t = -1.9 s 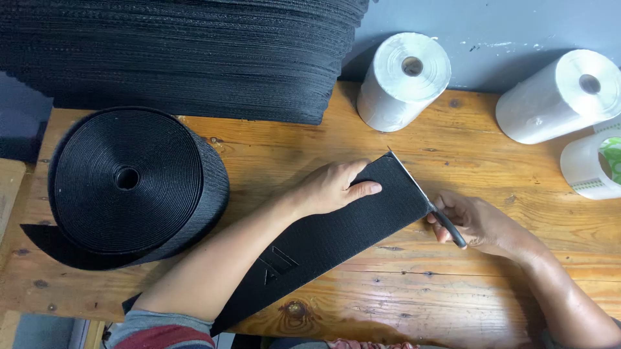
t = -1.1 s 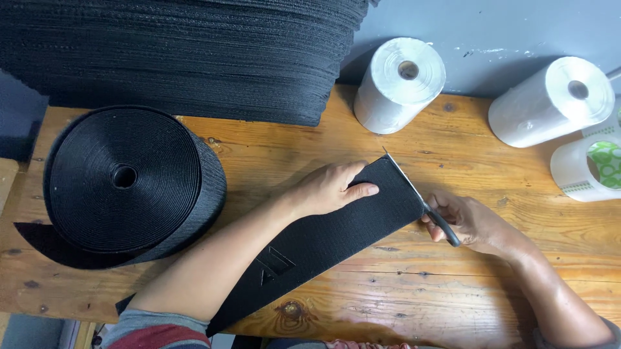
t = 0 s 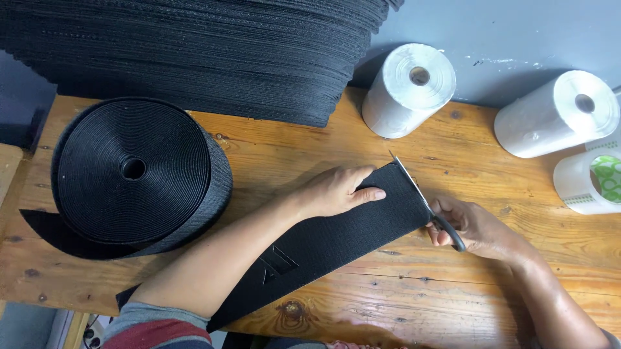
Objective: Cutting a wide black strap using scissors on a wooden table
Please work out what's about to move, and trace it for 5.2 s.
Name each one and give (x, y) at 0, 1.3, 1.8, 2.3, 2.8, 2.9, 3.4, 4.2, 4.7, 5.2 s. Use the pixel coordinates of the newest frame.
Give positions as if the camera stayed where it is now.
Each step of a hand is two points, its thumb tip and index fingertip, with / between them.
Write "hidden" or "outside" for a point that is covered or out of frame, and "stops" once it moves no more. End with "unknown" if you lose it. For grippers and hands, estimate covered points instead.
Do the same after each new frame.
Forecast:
black-handled scissors: (430, 211) (429, 210) (428, 208) (426, 206) (427, 206) (428, 206) (429, 208) (428, 206) (451, 194) (435, 213)
left hand: (383, 194)/(376, 177) (381, 191)/(374, 175) (382, 194)/(370, 181) (381, 194)/(366, 184) (381, 193)/(377, 171) (381, 193)/(377, 172) (382, 195)/(364, 187) (383, 194)/(363, 188) (382, 196)/(362, 190) (384, 194)/(372, 185)
right hand: (435, 237)/(434, 230) (430, 236)/(431, 226) (435, 234)/(432, 230) (435, 229)/(431, 223) (433, 228)/(433, 225) (430, 229)/(433, 223) (436, 233)/(432, 223) (434, 229)/(433, 222) (463, 219)/(441, 212) (440, 241)/(436, 234)

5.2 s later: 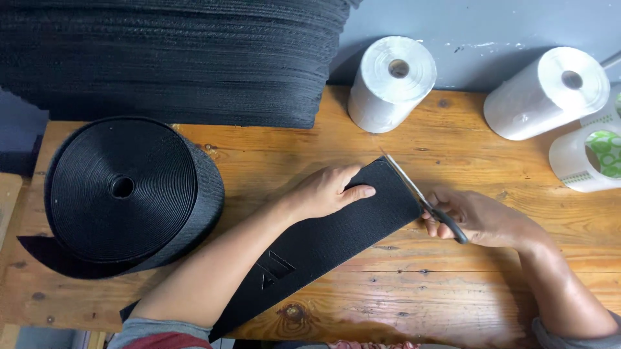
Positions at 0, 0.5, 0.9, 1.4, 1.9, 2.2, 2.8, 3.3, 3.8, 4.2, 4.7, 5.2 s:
black-handled scissors: (427, 205) (422, 201) (426, 201) (423, 200) (421, 198) (421, 198) (420, 198) (420, 198) (424, 193) (436, 207) (437, 217) (431, 207)
left hand: (372, 191)/(361, 182) (372, 191)/(360, 183) (372, 189)/(354, 187) (373, 190)/(361, 187) (372, 190)/(362, 182) (372, 190)/(356, 185) (371, 189)/(364, 182) (371, 190)/(360, 183) (371, 191)/(360, 181) (370, 189)/(361, 184) (367, 186)/(371, 170) (369, 187)/(361, 180)
right hand: (435, 232)/(431, 226) (426, 226)/(432, 221) (428, 227)/(432, 220) (421, 221)/(432, 222) (422, 227)/(432, 215) (425, 222)/(430, 216) (423, 225)/(432, 214) (416, 228)/(434, 214) (419, 216)/(430, 212) (442, 222)/(435, 227) (442, 238)/(440, 239) (435, 226)/(433, 227)

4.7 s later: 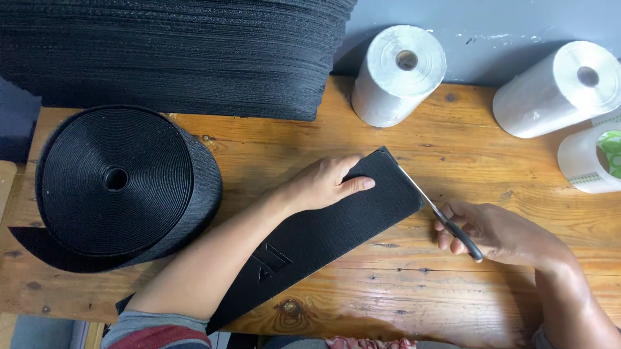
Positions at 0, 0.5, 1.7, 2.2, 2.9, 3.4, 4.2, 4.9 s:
black-handled scissors: (441, 216) (435, 206) (424, 191) stops
left hand: (371, 182)/(375, 165) (372, 183)/(364, 176) (373, 182)/(362, 175) (372, 183)/(370, 164) (372, 183)/(368, 165) (372, 183)/(370, 160) (372, 183)/(370, 160) (373, 184)/(352, 180)
right hand: (445, 238)/(443, 239) (438, 225)/(436, 225) (419, 220)/(433, 206) (422, 220)/(435, 210) (417, 220)/(433, 210) (418, 219)/(434, 210) (416, 220)/(432, 212) (417, 216)/(425, 208)

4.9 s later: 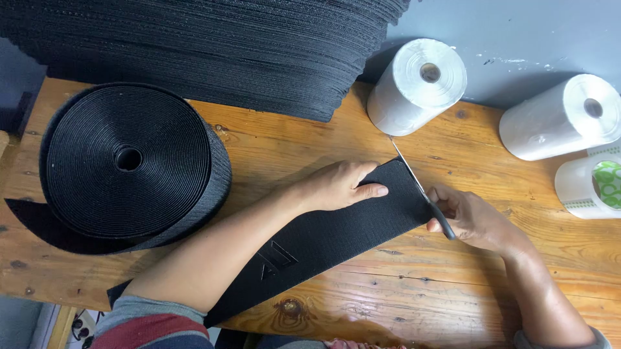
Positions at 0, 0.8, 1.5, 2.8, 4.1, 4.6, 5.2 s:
black-handled scissors: (429, 201) (448, 220) (454, 236) (455, 246) (450, 246) stops
left hand: (386, 190)/(363, 185) (386, 189)/(387, 174) (385, 190)/(371, 185) (380, 184)/(361, 179) (385, 188)/(383, 178) stops
right hand: (425, 226)/(431, 218) (449, 234)/(442, 241) (462, 253)/(454, 263) (459, 266)/(448, 272) (468, 279)/(442, 268) (471, 293)/(443, 267) (469, 293)/(445, 268)

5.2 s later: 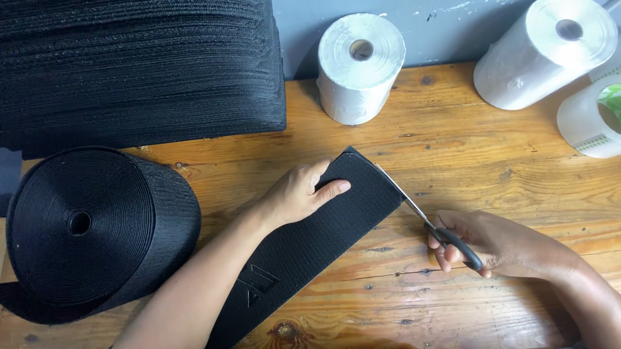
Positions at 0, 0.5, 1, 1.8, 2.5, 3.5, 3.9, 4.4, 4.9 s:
right hand: (464, 279)/(439, 253) (457, 258)/(437, 254) (455, 251)/(442, 254) (470, 266)/(432, 255) (451, 255)/(434, 255) (452, 253)/(437, 255) (474, 272)/(433, 252) (445, 254)/(428, 254) (447, 254)/(431, 254)

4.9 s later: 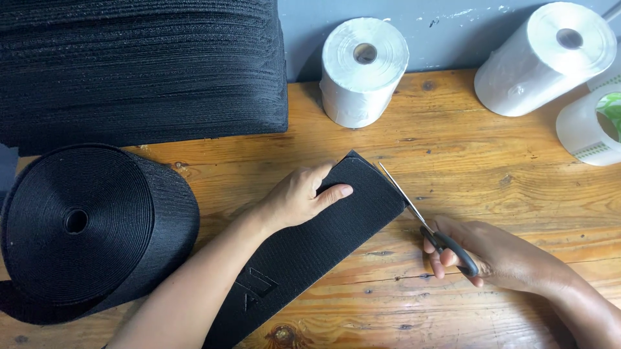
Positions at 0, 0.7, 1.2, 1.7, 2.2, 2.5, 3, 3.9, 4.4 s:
right hand: (448, 258)/(431, 259) (444, 252)/(429, 257) (453, 258)/(429, 255) (450, 255)/(432, 255) (453, 261)/(425, 256) (437, 256)/(419, 252) (437, 255)/(429, 256) (452, 259)/(432, 253) (438, 250)/(421, 248)

